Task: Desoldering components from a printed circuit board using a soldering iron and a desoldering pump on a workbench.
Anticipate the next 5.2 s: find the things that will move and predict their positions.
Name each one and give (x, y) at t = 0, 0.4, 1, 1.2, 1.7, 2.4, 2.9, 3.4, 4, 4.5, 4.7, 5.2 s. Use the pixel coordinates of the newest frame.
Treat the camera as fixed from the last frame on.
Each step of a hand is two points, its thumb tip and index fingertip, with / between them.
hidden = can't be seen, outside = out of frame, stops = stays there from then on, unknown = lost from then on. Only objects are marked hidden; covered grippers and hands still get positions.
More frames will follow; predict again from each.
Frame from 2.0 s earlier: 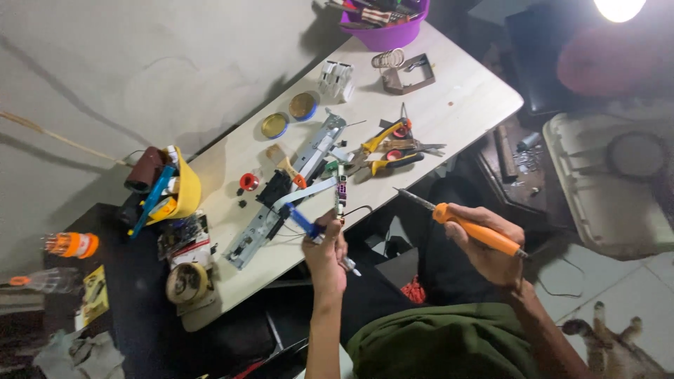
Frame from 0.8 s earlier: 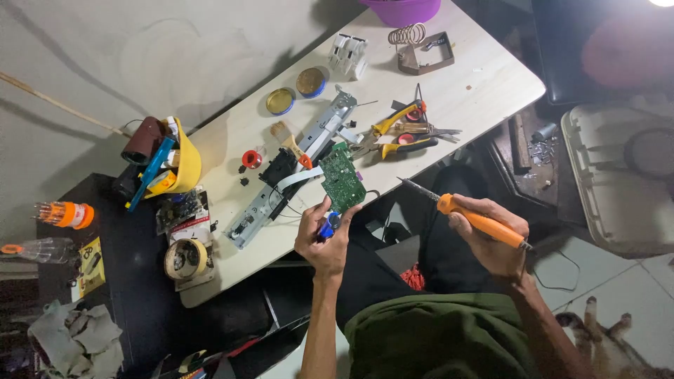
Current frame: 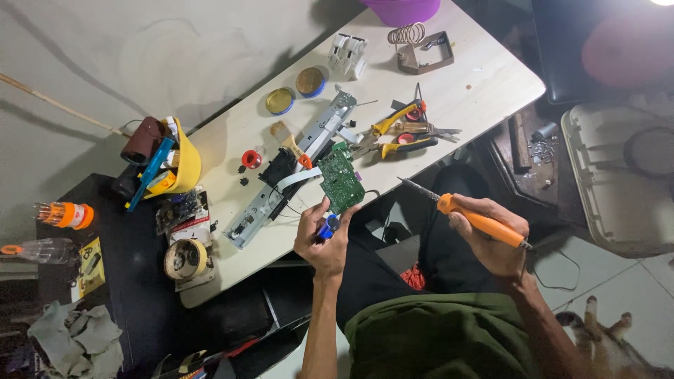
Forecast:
orange soldering iron: (464, 214) (465, 214) (466, 219) (468, 228) (454, 237) (472, 230) (465, 187) (484, 185) (481, 187) (439, 212) (435, 209) (433, 210)
blue desoldering pump: (327, 227) (328, 226) (332, 222) (347, 233) (356, 229) (361, 235) (389, 256) (380, 229) (341, 207) (327, 196) (328, 197) (333, 197)
green circuit board: (340, 180) (340, 180) (341, 185) (351, 186) (368, 189) (368, 193) (415, 222) (425, 213) (381, 190) (360, 186) stops
left hand: (355, 206)/(326, 201) (356, 206)/(327, 201) (326, 202)/(349, 199) (328, 204)/(360, 202) (346, 209)/(374, 207) (348, 211)/(378, 211) (384, 231)/(404, 249) (414, 235)/(402, 222) (374, 201)/(359, 201) (352, 193)/(337, 191) (353, 195)/(338, 192) (356, 196)/(344, 195)
right hand: (451, 214)/(453, 197) (450, 214)/(452, 198) (453, 218)/(454, 201) (451, 228)/(455, 208) (442, 241)/(447, 220) (458, 235)/(463, 209) (442, 210)/(464, 178) (453, 202)/(483, 170) (478, 199)/(485, 167) (450, 216)/(439, 198) (441, 213)/(436, 200) (436, 214)/(433, 205)

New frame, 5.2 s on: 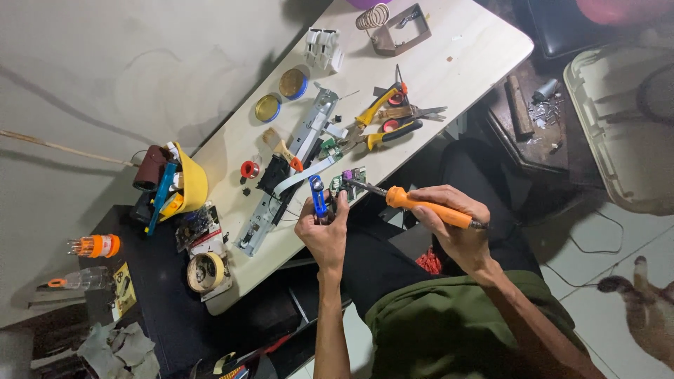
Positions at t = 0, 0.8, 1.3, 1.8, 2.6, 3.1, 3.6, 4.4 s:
right hand: (416, 205)/(412, 196) (413, 207)/(410, 196) (413, 208)/(409, 197) (409, 206)/(406, 195) (407, 204)/(405, 192) (416, 192)/(413, 181) (412, 188)/(408, 182) (403, 211)/(401, 194)

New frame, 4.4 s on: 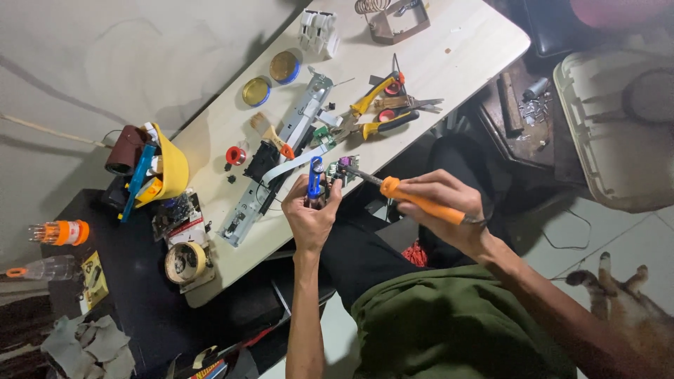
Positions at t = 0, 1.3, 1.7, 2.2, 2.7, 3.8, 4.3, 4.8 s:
orange soldering iron: (405, 194) (438, 187) (469, 198) (448, 196) (444, 183) (463, 196) (467, 211) (457, 185)
blue desoldering pump: (315, 182) (383, 219) (366, 203) (350, 203) (352, 192) (378, 214) (397, 228) (394, 196)
green circuit board: (340, 173) (386, 170) (386, 175) (374, 175) (370, 165) (390, 182) (403, 207) (402, 188)
left hand: (338, 180)/(329, 180) (391, 201)/(392, 179) (381, 193)/(372, 183) (375, 187)/(363, 183) (372, 177)/(362, 172) (398, 201)/(382, 198) (412, 221)/(400, 215) (411, 197)/(398, 200)
right hand: (400, 203)/(399, 185) (452, 180)/(442, 183) (468, 204)/(472, 192) (453, 193)/(448, 197) (450, 181)/(446, 177) (474, 192)/(470, 189) (473, 209)/(469, 203) (455, 179)/(457, 177)

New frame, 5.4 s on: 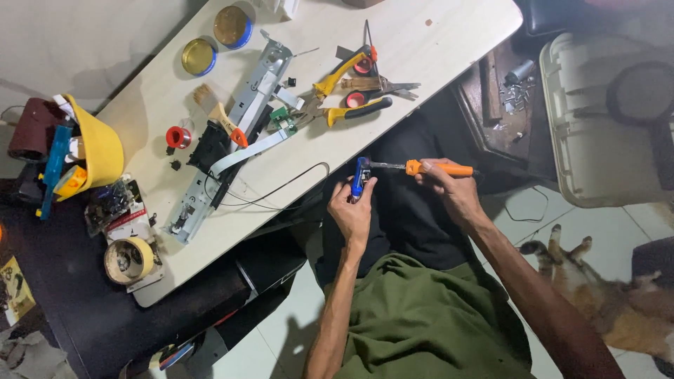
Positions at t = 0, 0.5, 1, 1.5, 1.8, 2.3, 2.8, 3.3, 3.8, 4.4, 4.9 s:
orange soldering iron: (420, 167) (419, 163) (417, 159) (416, 153) (415, 154) (415, 152) (413, 154) (427, 220) (420, 203) (404, 222) (401, 209)
blue desoldering pump: (358, 180) (356, 181) (354, 179) (354, 176) (355, 176) (347, 184) (347, 179) (345, 227) (331, 220) (300, 209) (299, 223)
green circuit board: (365, 173) (364, 173) (362, 171) (361, 169) (362, 170) (358, 171) (356, 169) (360, 196) (347, 186) (338, 175) (325, 180)
left hand: (375, 181)/(364, 184) (375, 180)/(363, 193) (372, 179)/(361, 191) (370, 175)/(360, 186) (372, 177)/(361, 185) (365, 185)/(356, 192) (367, 172)/(357, 184) (363, 217)/(353, 213) (353, 209)/(338, 205) (335, 202)/(319, 191) (324, 202)/(311, 194)
right hand: (423, 164)/(424, 161) (421, 158)/(421, 156) (418, 151)/(418, 153) (420, 146)/(418, 147) (419, 147)/(419, 148) (418, 144)/(418, 147) (414, 148)/(415, 148) (427, 223)/(431, 210) (423, 205)/(424, 192) (398, 232)/(402, 218) (406, 207)/(402, 203)

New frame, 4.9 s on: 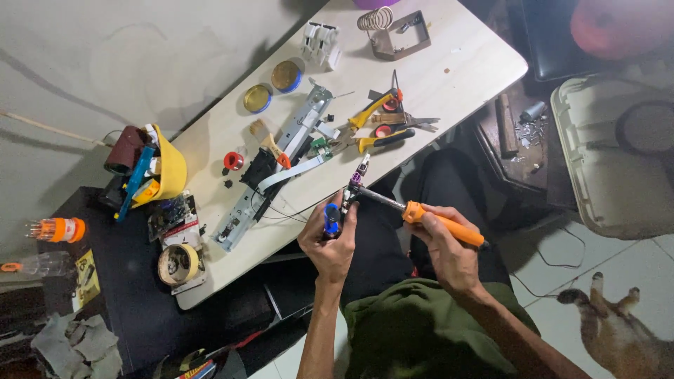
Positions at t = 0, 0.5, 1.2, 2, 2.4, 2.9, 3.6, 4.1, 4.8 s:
orange soldering iron: (421, 216) (411, 214) (409, 206) (406, 201) stops
blue desoldering pump: (332, 220) (342, 248) (363, 235) (352, 215) (348, 214) (342, 214) (278, 187) (279, 164) (300, 159)
left hand: (354, 204)/(343, 195) (342, 211)/(353, 204) (358, 220)/(378, 197) (357, 197)/(361, 179) (356, 194)/(357, 180) (356, 194)/(353, 182) (284, 186)/(281, 170) (282, 159)/(276, 144) (306, 155)/(302, 140)
right hand: (426, 214)/(422, 211) (426, 209)/(406, 213) (419, 199)/(402, 203) (417, 195)/(401, 199) (417, 195)/(399, 197) (417, 194)/(401, 197) stops

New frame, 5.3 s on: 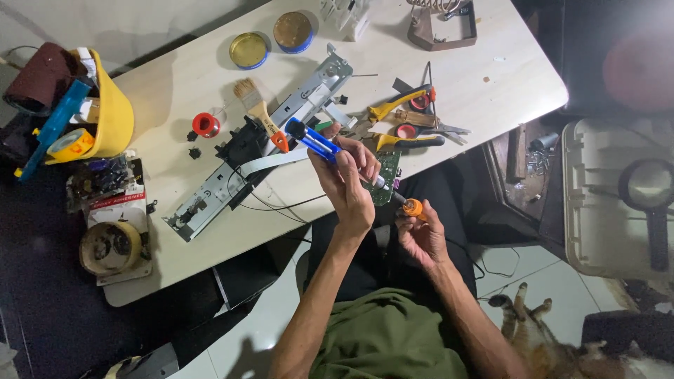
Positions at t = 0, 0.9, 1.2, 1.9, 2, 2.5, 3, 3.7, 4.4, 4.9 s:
blue desoldering pump: (334, 154) (335, 158) (330, 163) (297, 171) (285, 178) (245, 180) (250, 164) (310, 156) (319, 158) (319, 157)
left hand: (344, 150)/(339, 128) (344, 160)/(352, 152) (338, 161)/(347, 152) (253, 179)/(308, 180) (227, 180)/(292, 192) (193, 167)/(248, 195) (224, 155)/(247, 146) (295, 155)/(316, 152) (307, 158)/(329, 156) (317, 157)/(327, 152)

